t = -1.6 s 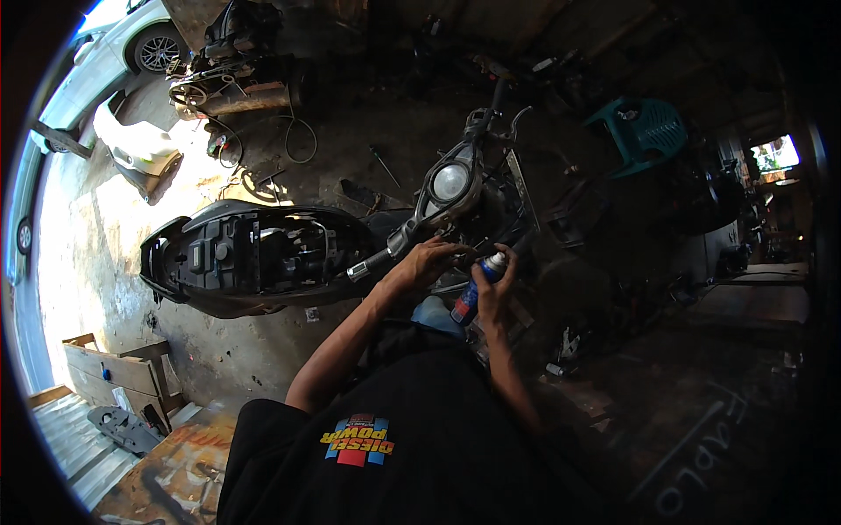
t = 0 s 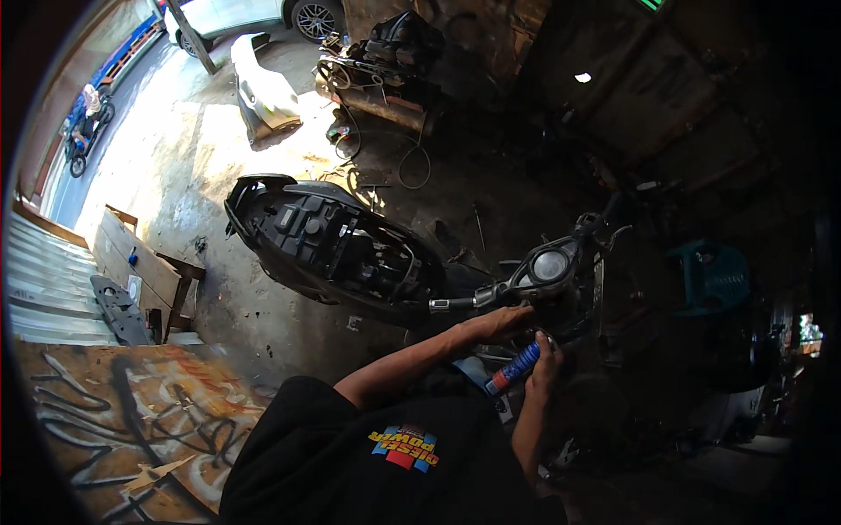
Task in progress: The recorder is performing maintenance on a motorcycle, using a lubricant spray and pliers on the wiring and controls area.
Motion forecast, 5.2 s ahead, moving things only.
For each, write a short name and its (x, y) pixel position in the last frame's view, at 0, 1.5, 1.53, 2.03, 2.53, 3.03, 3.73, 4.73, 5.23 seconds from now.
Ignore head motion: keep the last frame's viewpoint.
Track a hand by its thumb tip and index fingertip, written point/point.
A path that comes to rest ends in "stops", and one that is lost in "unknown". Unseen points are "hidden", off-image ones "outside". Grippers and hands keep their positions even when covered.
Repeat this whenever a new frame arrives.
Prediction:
blue and red lubricant spray can: (514, 369) (508, 364) (507, 365) (517, 361) (510, 364) (497, 362) (497, 359) (517, 363) (527, 380)
left hand: (528, 334)/(532, 322) (522, 334)/(537, 318) (522, 334)/(537, 318) (521, 331)/(535, 315) (517, 327)/(531, 313) (508, 329)/(526, 306) (508, 322)/(523, 301) (514, 325)/(521, 310) (515, 331)/(521, 318)
right hand: (546, 334)/(542, 330) (548, 331)/(541, 331) (547, 330)/(540, 331) (547, 334)/(541, 333) (544, 332)/(536, 333) (526, 331)/(522, 336) (523, 328)/(519, 330) (551, 331)/(545, 332) (552, 347)/(547, 337)

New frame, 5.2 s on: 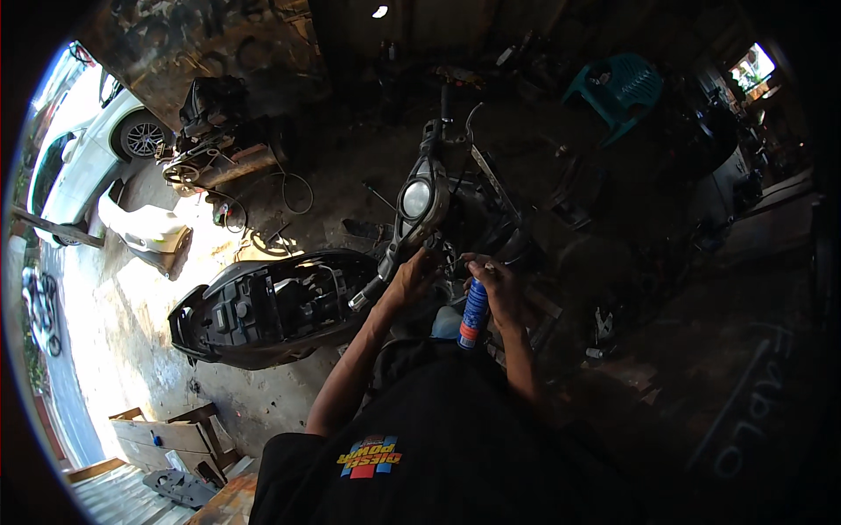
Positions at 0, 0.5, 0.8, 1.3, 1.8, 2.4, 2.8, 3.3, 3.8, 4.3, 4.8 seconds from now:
blue and red lubricant spray can: (476, 308) (461, 301) (467, 280) (470, 304) (471, 304) (460, 306) (456, 305) (453, 307) (464, 298) (459, 300) (471, 294)
left hand: (440, 271)/(437, 257) (441, 269)/(438, 251) (441, 270)/(436, 250) (440, 270)/(438, 253) (438, 270)/(437, 256) (440, 269)/(437, 254) (440, 268)/(438, 254) (443, 267)/(442, 252) (446, 260)/(446, 239) (446, 265)/(442, 236) (441, 264)/(433, 238)
right hand: (474, 264)/(466, 258) (444, 270)/(442, 259) (450, 265)/(452, 261) (463, 258)/(459, 259) (472, 258)/(467, 258) (466, 256)/(458, 257) (453, 261)/(448, 262) (452, 257)/(450, 260) (464, 249)/(460, 252) (452, 257)/(452, 258) (466, 244)/(459, 248)

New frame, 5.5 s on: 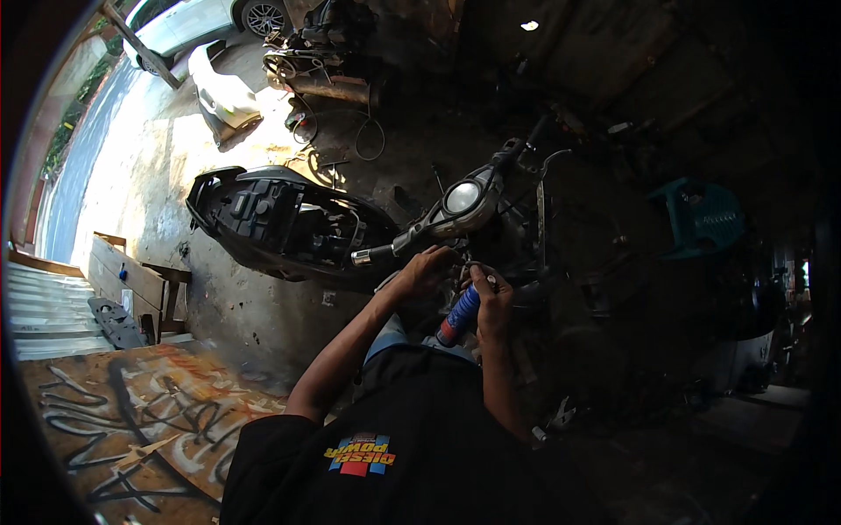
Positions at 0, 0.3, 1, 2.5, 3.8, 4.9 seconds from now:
right hand: (474, 270)/(467, 267) (477, 266)/(469, 264) (479, 269)/(470, 267) (479, 269)/(468, 266) (490, 265)/(480, 264) (468, 270)/(458, 273)

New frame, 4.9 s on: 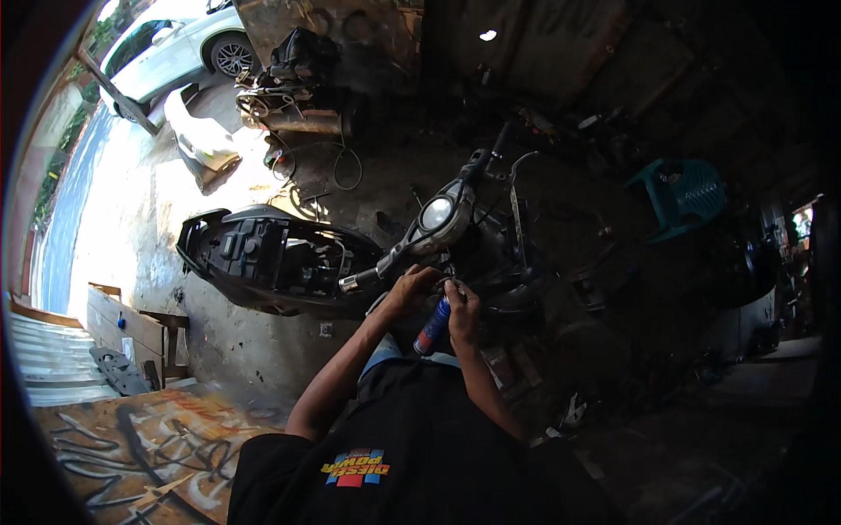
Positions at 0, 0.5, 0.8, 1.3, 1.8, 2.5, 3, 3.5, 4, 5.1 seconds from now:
blue and red lubricant spray can: (435, 323) (440, 316) (439, 316) (439, 319) (438, 323) (455, 318) stops
right hand: (452, 282)/(443, 286) (460, 277)/(451, 280) (460, 277)/(449, 278) (457, 282)/(447, 283) (455, 283)/(446, 285) (465, 278)/(457, 275) (469, 282)/(460, 278) (467, 279)/(460, 271) (460, 281)/(454, 275) (475, 274)/(464, 277)

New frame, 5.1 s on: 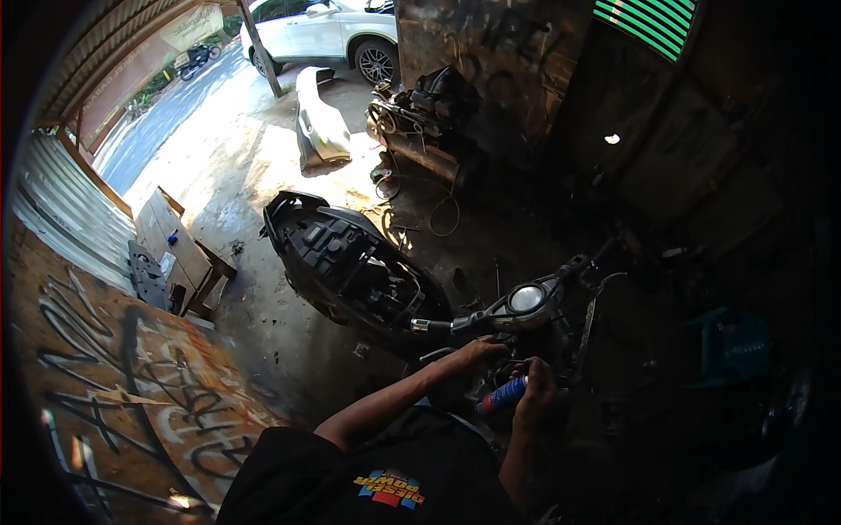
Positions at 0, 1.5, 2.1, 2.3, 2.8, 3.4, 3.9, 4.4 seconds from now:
blue and red lubricant spray can: (505, 394) (493, 396) (486, 396) (476, 396) (489, 393) (490, 395) (478, 391) (488, 398)
right hand: (536, 363)/(525, 362) (527, 359)/(516, 360) (527, 360)/(514, 359) (516, 359)/(504, 358) (528, 359)/(516, 358) (533, 359)/(521, 361) (527, 363)/(519, 364) (534, 369)/(521, 370)

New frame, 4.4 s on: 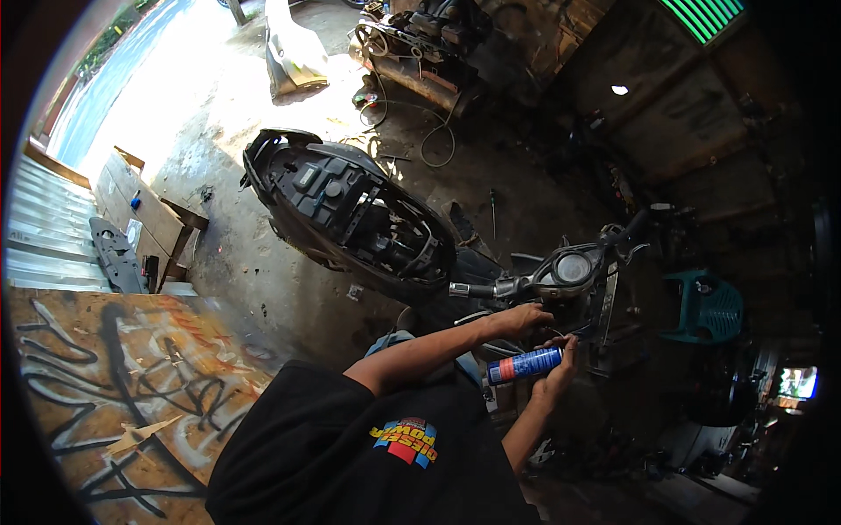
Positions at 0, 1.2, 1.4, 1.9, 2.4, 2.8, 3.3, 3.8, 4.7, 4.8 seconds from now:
blue and red lubricant spray can: (526, 364) (526, 379) (505, 399) (499, 390) (537, 354) (528, 351) (526, 350) (523, 352) (525, 362) (521, 370)
thin black control cable: (557, 328) (541, 329) (536, 335) (535, 328) (546, 318) (547, 322) stops
left hand: (545, 334)/(548, 326) (538, 332)/(543, 325) (543, 329)/(541, 325) (549, 299)/(537, 322) (547, 303)/(548, 315) (549, 311)/(553, 321) (546, 311)/(551, 322) (549, 313)/(553, 323) (547, 317)/(555, 325) (547, 320)/(552, 326)
right hand: (570, 336)/(557, 336) (577, 359)/(566, 355) (554, 372)/(545, 372) (506, 380)/(529, 364) (528, 347)/(559, 335) (518, 346)/(548, 333) (517, 346)/(545, 333) (515, 346)/(542, 339) (522, 348)/(548, 344) (532, 351)/(553, 349)

